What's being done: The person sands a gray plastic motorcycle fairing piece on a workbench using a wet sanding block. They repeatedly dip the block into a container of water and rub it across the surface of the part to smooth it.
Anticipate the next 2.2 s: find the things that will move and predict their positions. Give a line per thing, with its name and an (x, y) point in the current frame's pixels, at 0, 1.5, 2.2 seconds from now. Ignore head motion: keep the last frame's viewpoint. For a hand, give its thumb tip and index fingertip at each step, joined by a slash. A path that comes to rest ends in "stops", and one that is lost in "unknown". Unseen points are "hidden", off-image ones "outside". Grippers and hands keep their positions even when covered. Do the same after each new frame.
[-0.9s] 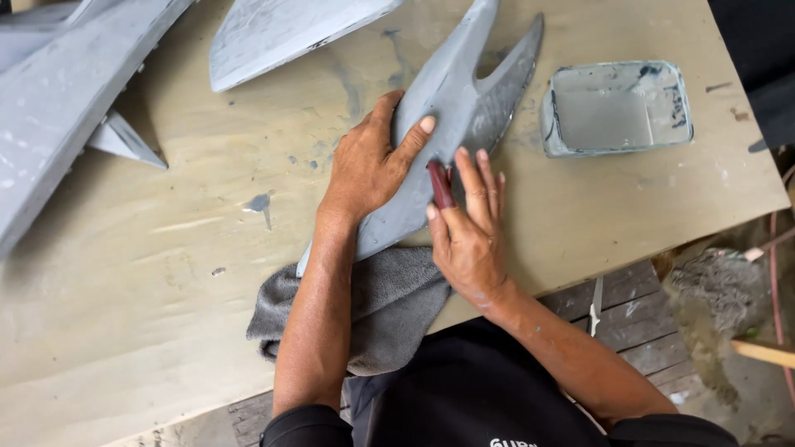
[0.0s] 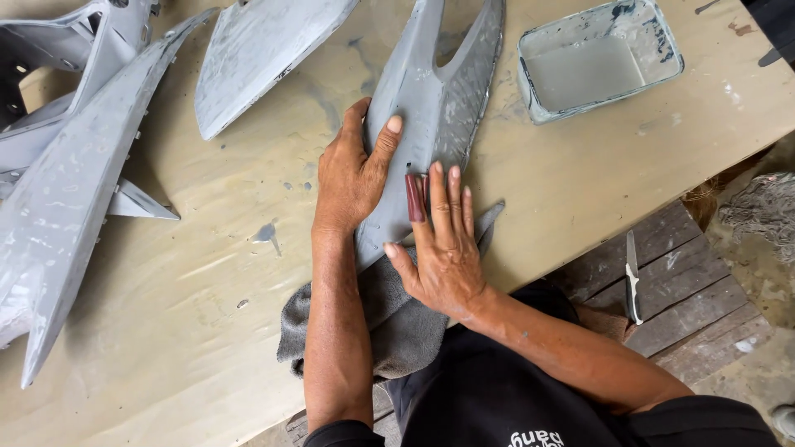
maroon sanding block: (416, 196) (422, 144) (426, 109)
right hand: (385, 243)/(410, 180) (415, 188)/(417, 133) (422, 146)/(423, 102)

